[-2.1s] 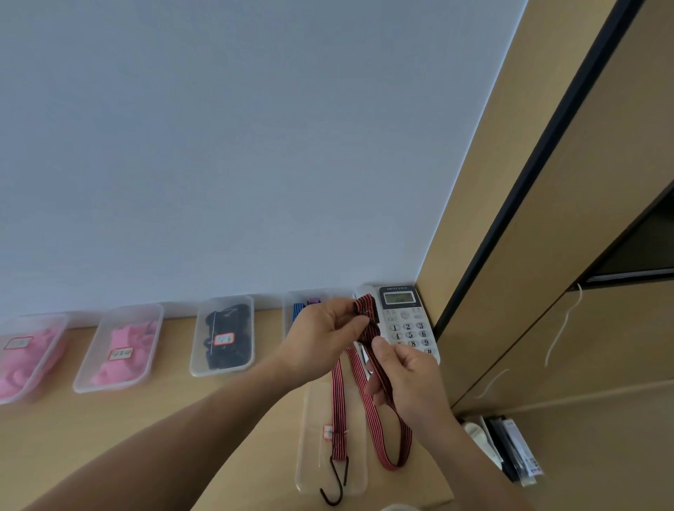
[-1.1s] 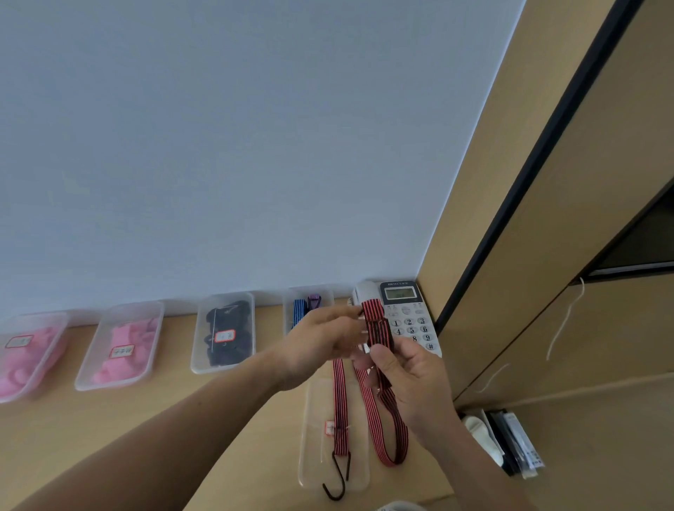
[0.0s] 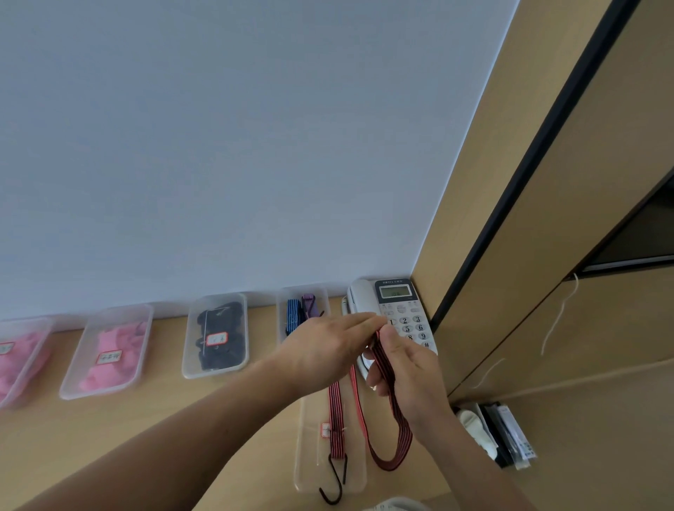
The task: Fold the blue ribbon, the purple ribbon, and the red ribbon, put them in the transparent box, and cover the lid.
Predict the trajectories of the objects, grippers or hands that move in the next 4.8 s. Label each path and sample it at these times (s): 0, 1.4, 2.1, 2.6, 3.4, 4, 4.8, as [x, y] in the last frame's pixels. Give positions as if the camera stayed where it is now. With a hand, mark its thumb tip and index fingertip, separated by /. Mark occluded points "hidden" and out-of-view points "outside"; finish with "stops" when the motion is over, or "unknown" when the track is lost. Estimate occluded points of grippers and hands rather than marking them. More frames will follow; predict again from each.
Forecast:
red striped ribbon with hooks: [381, 360] [378, 350] [378, 330] [375, 323] [383, 328] [378, 313] [385, 342]
left hand: [368, 339]/[389, 317] [372, 321]/[381, 303] [375, 309]/[387, 335] [373, 308]/[377, 283] [353, 320]/[377, 283] [375, 300]/[378, 283] [377, 320]/[385, 297]
right hand: [386, 329]/[367, 361] [389, 321]/[364, 356] [379, 331]/[363, 346] [374, 341]/[369, 354] [386, 322]/[369, 340] [372, 339]/[367, 332] [396, 319]/[367, 354]

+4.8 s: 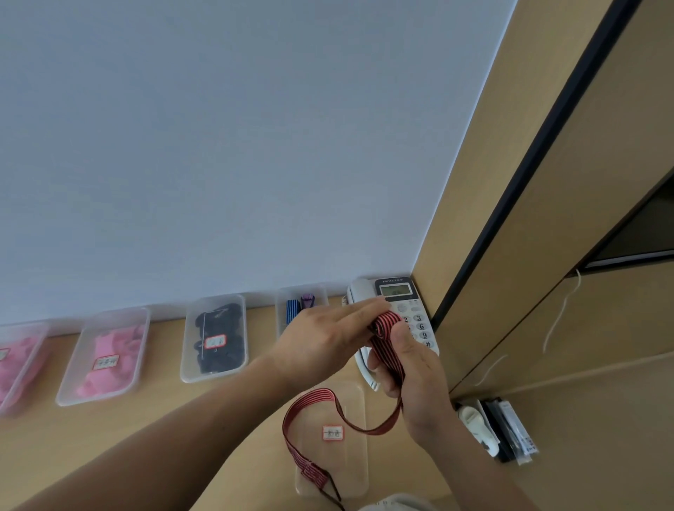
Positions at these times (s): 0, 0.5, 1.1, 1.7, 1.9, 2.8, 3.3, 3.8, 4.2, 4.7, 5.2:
red striped ribbon with hooks: [386, 346] [382, 328] [363, 314] [384, 353] [381, 339] [359, 312] [379, 350] [374, 320] [367, 307] [365, 310] [381, 346]
left hand: [378, 324]/[386, 300] [375, 316]/[384, 319] [351, 299]/[351, 279] [375, 332]/[384, 309] [360, 329]/[377, 293] [359, 311]/[352, 293] [363, 330]/[378, 306] [374, 312]/[381, 313] [366, 292]/[361, 284] [366, 292]/[361, 285] [374, 329]/[384, 297]
right hand: [398, 322]/[368, 358] [382, 336]/[372, 361] [373, 345]/[361, 359] [397, 325]/[362, 358] [389, 330]/[363, 353] [374, 340]/[362, 363] [388, 326]/[360, 358] [372, 339]/[363, 350] [376, 339]/[361, 354] [377, 330]/[359, 351] [389, 324]/[360, 355]

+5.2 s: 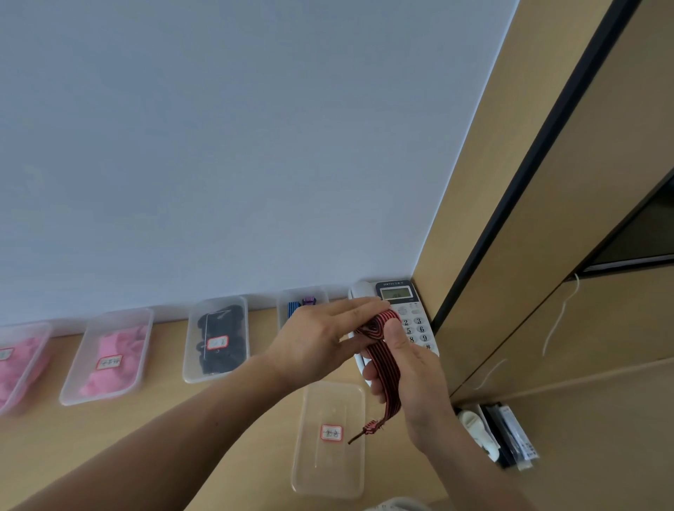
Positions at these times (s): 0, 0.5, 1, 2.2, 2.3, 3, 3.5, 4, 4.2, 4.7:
red striped ribbon with hooks: [382, 346] [379, 334] [372, 313] [377, 325] [372, 318] [373, 320] [368, 333] [319, 318] [308, 318] [305, 327]
left hand: [375, 329]/[385, 298] [361, 314]/[363, 285] [369, 303]/[371, 286] [372, 300]/[383, 322] [369, 301]/[377, 307] [369, 332]/[375, 287] [355, 340]/[374, 320] [312, 323]/[304, 324] [302, 327]/[291, 324] [299, 348]/[284, 318]
right hand: [390, 323]/[362, 355] [382, 333]/[364, 345] [377, 344]/[368, 359] [371, 331]/[365, 348] [374, 337]/[362, 351] [373, 342]/[356, 356] [378, 329]/[356, 330] [325, 323]/[332, 290] [314, 321]/[308, 291] [310, 327]/[293, 312]

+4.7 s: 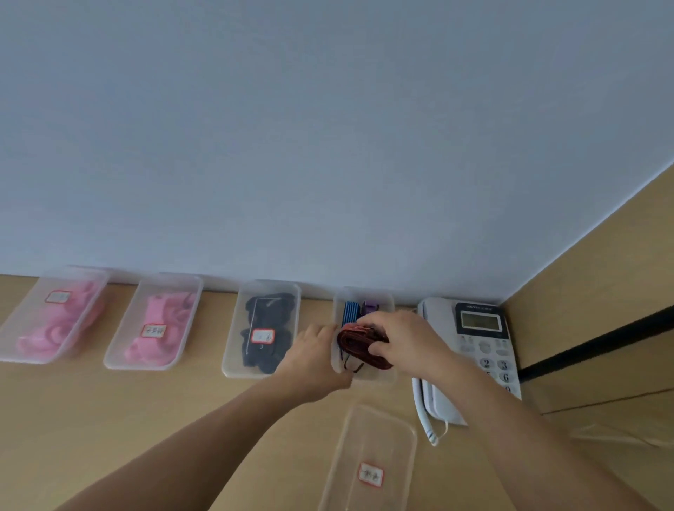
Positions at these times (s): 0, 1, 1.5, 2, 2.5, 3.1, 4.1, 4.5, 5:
red striped ribbon with hooks: [363, 346] [364, 360] [364, 360] [363, 360] [364, 359] [359, 360] [365, 360] stops
left hand: [353, 370]/[340, 324] [351, 361]/[351, 339] [349, 364]/[350, 343] [351, 362]/[352, 337] [353, 358]/[346, 342] [351, 350]/[342, 356] [362, 373]/[358, 329] [347, 457]/[350, 404] [322, 481]/[330, 431]
right hand: [370, 347]/[352, 323] [365, 346]/[363, 339] [366, 341]/[365, 336] [367, 336]/[362, 334] [371, 337]/[365, 336] [365, 353]/[370, 336] [374, 384]/[385, 333] [367, 462]/[391, 414] [350, 485]/[410, 474]

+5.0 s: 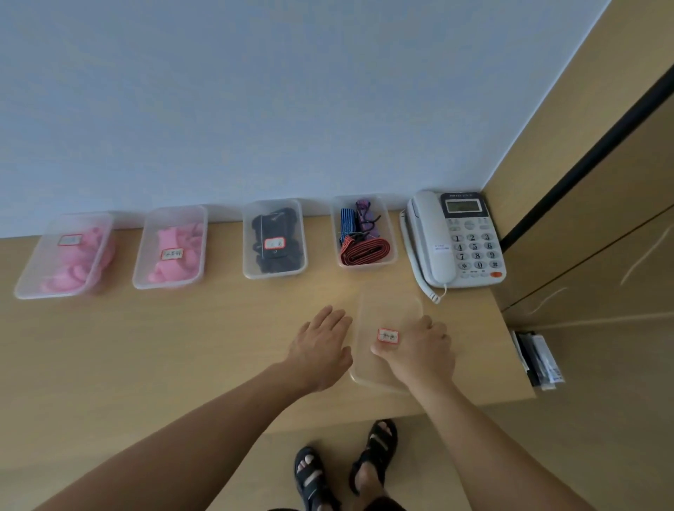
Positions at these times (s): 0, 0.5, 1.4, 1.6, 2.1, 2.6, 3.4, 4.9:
transparent lid with label: [386, 338] [381, 338] [360, 228] [361, 230] stops
left hand: [349, 344]/[348, 311] [340, 338]/[339, 308] [330, 223]/[331, 236] [334, 225]/[331, 237] [334, 223]/[333, 228] [366, 205]/[346, 183] [380, 226]/[355, 196] [374, 220]/[363, 197]
right hand: [372, 345]/[420, 330] [375, 347]/[416, 330] [379, 212]/[379, 215] [379, 211]/[381, 220] [384, 212]/[390, 218] [386, 216]/[394, 216] [385, 194]/[383, 202] [389, 248]/[388, 250]

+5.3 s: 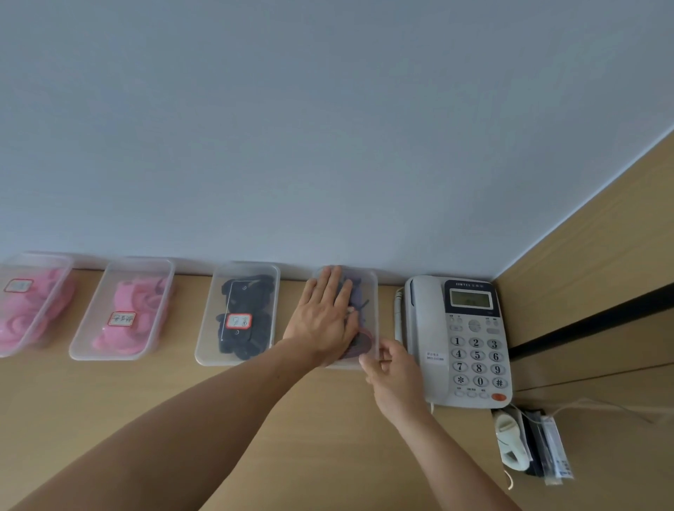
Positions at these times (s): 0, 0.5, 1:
right hand: [361, 353]/[368, 359] [375, 274]/[370, 289] [376, 319]/[370, 334]

